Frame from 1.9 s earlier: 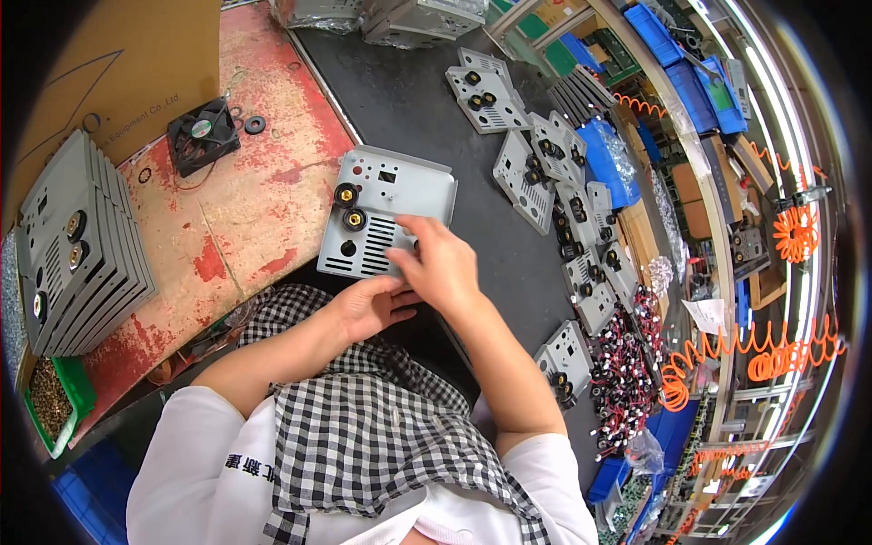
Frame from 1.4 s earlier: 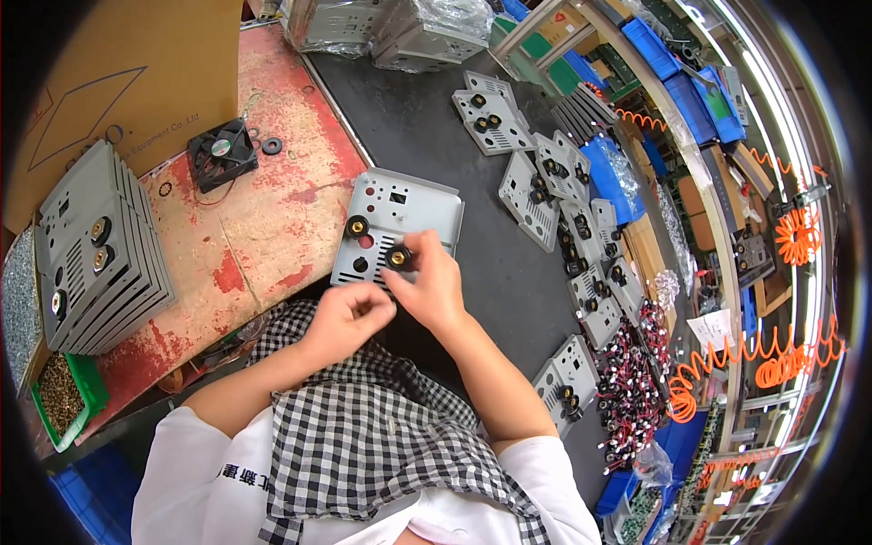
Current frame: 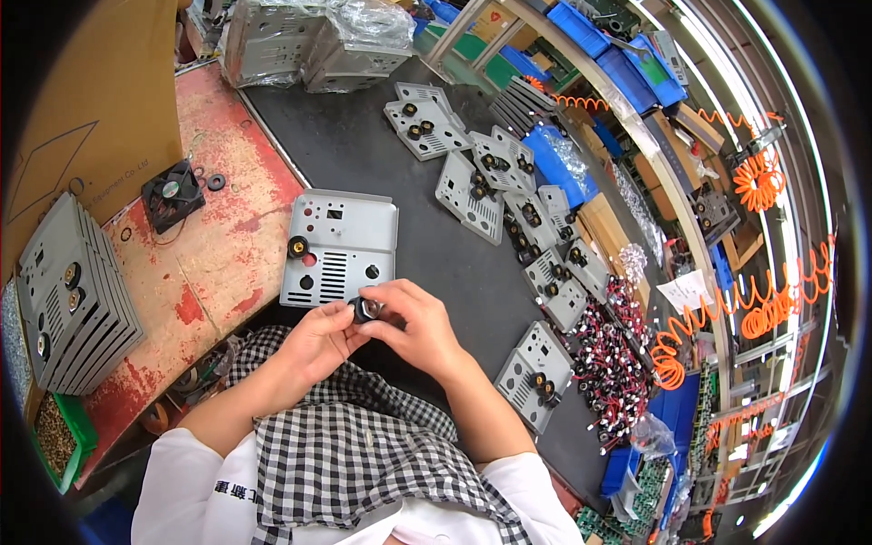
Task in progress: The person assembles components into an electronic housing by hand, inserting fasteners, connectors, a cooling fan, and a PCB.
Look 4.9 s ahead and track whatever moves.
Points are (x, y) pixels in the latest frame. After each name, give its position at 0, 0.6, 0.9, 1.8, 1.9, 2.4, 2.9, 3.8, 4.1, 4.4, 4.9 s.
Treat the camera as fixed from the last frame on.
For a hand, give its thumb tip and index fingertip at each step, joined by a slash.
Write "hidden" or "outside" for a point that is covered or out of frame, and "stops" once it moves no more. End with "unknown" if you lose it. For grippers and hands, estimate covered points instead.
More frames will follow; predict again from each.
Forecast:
grey metal housing panel: (341, 251) (348, 255) (345, 262) (347, 264) (347, 264) (349, 265) (353, 265) (346, 253) stops
black and brass socket connector: (365, 309) (385, 291) (381, 299) (374, 285) (374, 286) (378, 287) (383, 287) (378, 282) (376, 281) hidden hidden
black and brass socket connector: (298, 247) (298, 247) (298, 247) (298, 247) (298, 247) (298, 247) (298, 247) (337, 286) (367, 292) (357, 304) (334, 290)
left hand: (347, 308)/(355, 306) (350, 278)/(358, 277) (355, 278)/(372, 279) (358, 275)/(374, 275) (358, 276)/(375, 275) (360, 276)/(377, 277) (363, 274)/(382, 275) (339, 308)/(333, 293) (355, 295)/(363, 295) (347, 296)/(352, 297) (329, 287)/(332, 288)
right hand: (367, 328)/(370, 292) (380, 303)/(386, 281) (384, 316)/(385, 295) (381, 295)/(378, 281) (383, 295)/(374, 283) (381, 289)/(388, 279) (394, 276)/(391, 277) (341, 314)/(343, 281) (369, 304)/(379, 284) (368, 308)/(368, 287) (345, 310)/(350, 268)

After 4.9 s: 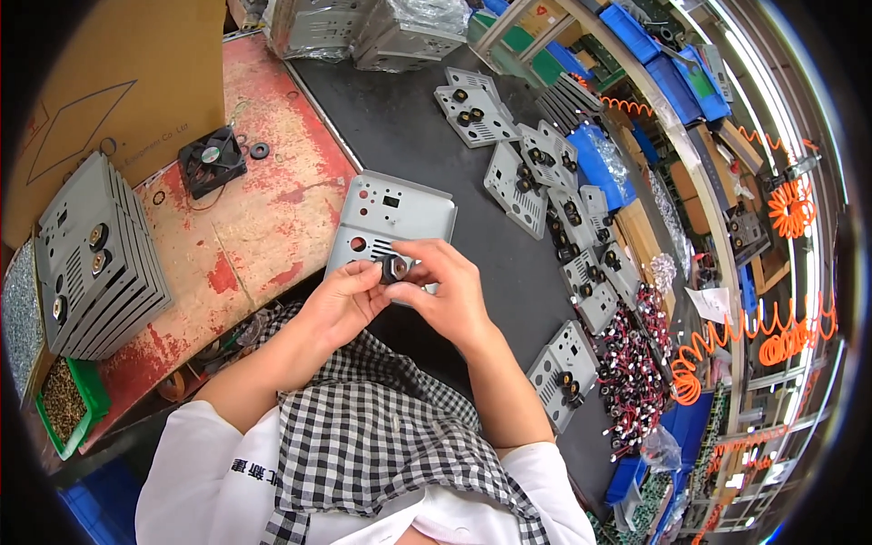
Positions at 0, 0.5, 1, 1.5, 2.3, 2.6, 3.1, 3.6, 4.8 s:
grey metal housing panel: (392, 229) (392, 229) (393, 242) (395, 243) (409, 252) (408, 248) (406, 249) (390, 238) (57, 250)
black and brass socket connector: hidden hidden hidden (428, 272) (440, 286) (441, 279) hidden hidden (92, 226)
black and brass socket connector: (392, 268) (381, 255) (384, 276) (356, 284) (366, 287) (370, 288) (373, 289) (357, 278) (51, 300)
left hand: (375, 264)/(378, 265) (331, 291)/(334, 294) (342, 279)/(358, 275) (348, 303)/(361, 286) (358, 308)/(373, 292) (361, 307)/(374, 288) (363, 306)/(375, 287) (349, 295)/(363, 277) (274, 273)/(260, 253)
right hand: (392, 289)/(400, 247) (375, 270)/(379, 244) (384, 290)/(384, 268) (364, 293)/(363, 279) (377, 308)/(373, 291) (374, 303)/(377, 287) (376, 277)/(387, 265) (388, 284)/(390, 278) (131, 284)/(102, 271)

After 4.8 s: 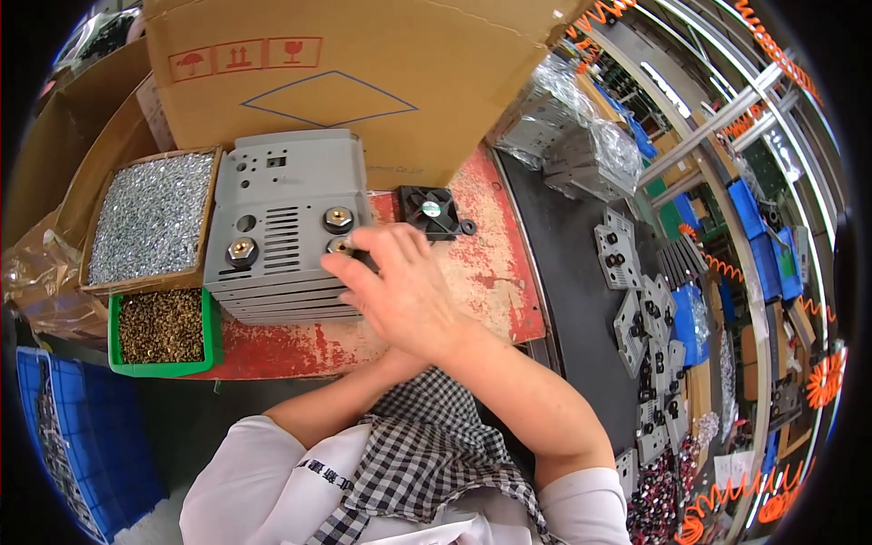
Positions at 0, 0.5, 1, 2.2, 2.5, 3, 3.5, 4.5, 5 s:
grey metal housing panel: (283, 211) (309, 210) stops
grey metal housing panel: (631, 331) (636, 329) (611, 338) (567, 340) (555, 332) (548, 333) (548, 326) stops
grey metal housing panel: (650, 425) (650, 425) (650, 425) (661, 429) (644, 416) (608, 394) (619, 391) stops
black and brass socket connector: hidden hidden (556, 374) (556, 374) (556, 374) (556, 374) (556, 374) (557, 365) (563, 392)
left hand: (443, 332)/(435, 310) (457, 341)/(456, 338) (524, 378)/(523, 376) (525, 354)/(528, 366) (514, 349)/(518, 359) (515, 362)/(522, 370) (525, 367)/(533, 371) (520, 373)/(520, 378) (558, 403)/(560, 394)
right hand: (356, 293)/(337, 267) (599, 356)/(614, 344) (567, 363)/(571, 354) (640, 426)/(645, 423) (612, 448)/(614, 443) (607, 447)/(605, 443) (568, 388)/(579, 370) (547, 375)/(564, 350) (552, 404)/(574, 387)

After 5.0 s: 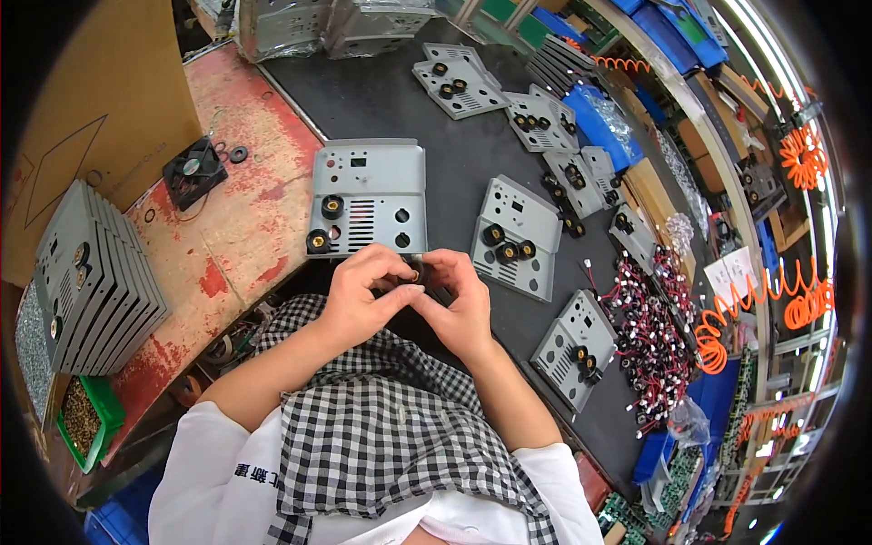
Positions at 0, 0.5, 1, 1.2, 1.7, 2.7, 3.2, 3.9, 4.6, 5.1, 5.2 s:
black and brass socket connector: (413, 272) (410, 273) (407, 259) (406, 264) (403, 278) (398, 253) (402, 254) (404, 251) (399, 248) stops
black and brass socket connector: (332, 207) (332, 207) (332, 207) (332, 207) (332, 207) (332, 207) (332, 207) (332, 207) (362, 219) (415, 259) (416, 262)
left hand: (411, 288)/(408, 276) (398, 278)/(404, 274) (401, 273)/(402, 272) (390, 269)/(398, 271) (384, 276)/(391, 278) (387, 265)/(402, 255) (384, 265)/(399, 257) (385, 265)/(405, 254) (394, 297)/(395, 292) (403, 259)/(412, 261) (404, 261)/(415, 265)
right hand: (409, 293)/(427, 259) (410, 289)/(423, 264) (415, 267)/(415, 261) (384, 299)/(378, 270) (401, 286)/(404, 261) (410, 257)/(398, 244) (412, 257)/(411, 245) (422, 232)/(421, 229) (358, 240)/(366, 206) (421, 273)/(431, 249) (426, 272)/(432, 252)

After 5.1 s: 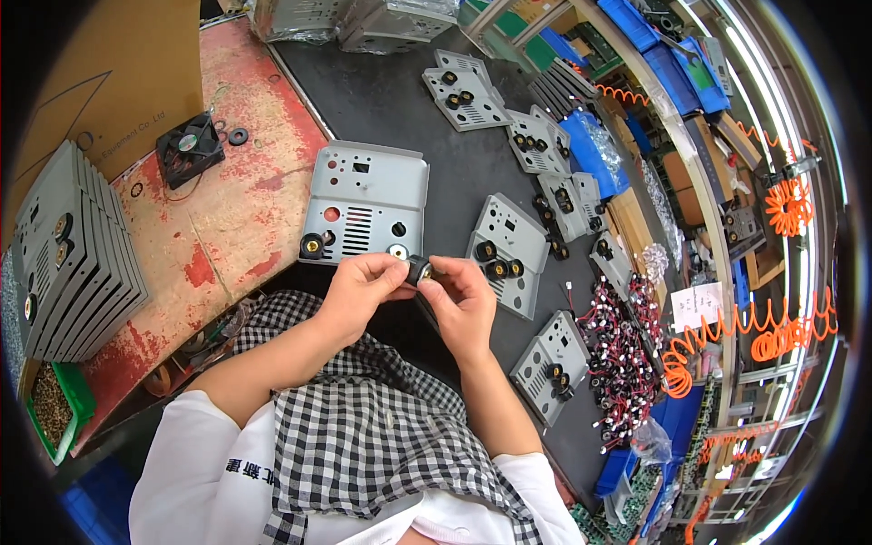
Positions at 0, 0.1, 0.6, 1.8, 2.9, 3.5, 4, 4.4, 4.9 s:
black and brass socket connector: (398, 252) (398, 252) (398, 252) (398, 252) (390, 272) stops
black and brass socket connector: (418, 270) (418, 273) (412, 279) (388, 294) (402, 263) (391, 243) stops
left hand: (404, 268)/(412, 271) (404, 270)/(414, 275) (392, 271)/(403, 275) (372, 288)/(378, 295) (371, 234)/(392, 238) (376, 230)/(395, 234) stops
right hand: (419, 283)/(432, 260) (424, 282)/(432, 264) (409, 294)/(419, 256) (389, 309)/(390, 284) (397, 279)/(401, 254) (404, 253)/(401, 242) (401, 253)/(395, 241) (397, 253)/(395, 238) (411, 232)/(408, 230)

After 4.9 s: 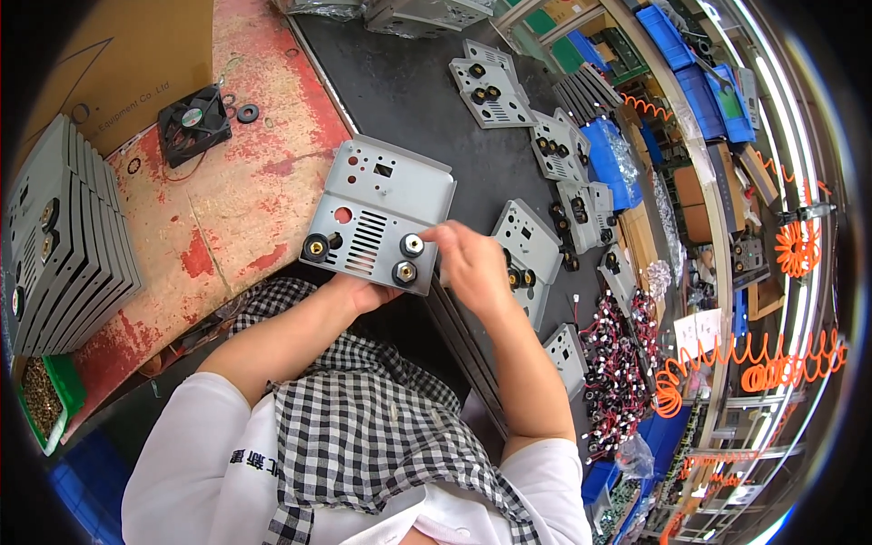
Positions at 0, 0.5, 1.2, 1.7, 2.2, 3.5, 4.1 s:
grey metal housing panel: (379, 214) (378, 212) (377, 209) (377, 209) (377, 209) (379, 219) (394, 229)
black and brass socket connector: (411, 245) (412, 241) (412, 242) (412, 242) hidden (416, 244) (430, 258)
black and brass socket connector: (316, 247) (316, 247) (372, 283) (395, 266) (379, 267) (337, 270) (350, 281)
left hand: (394, 224)/(412, 229) (387, 230)/(410, 236) (354, 299)/(362, 279) (382, 264)/(388, 267) (355, 259)/(362, 262) (332, 288)/(345, 264) (341, 303)/(354, 274)
right hand: (429, 235)/(424, 231) (387, 244)/(393, 225) (373, 305)/(366, 264) (403, 274)/(413, 258) (379, 289)/(389, 245) (347, 280)/(341, 258) (348, 288)/(356, 274)

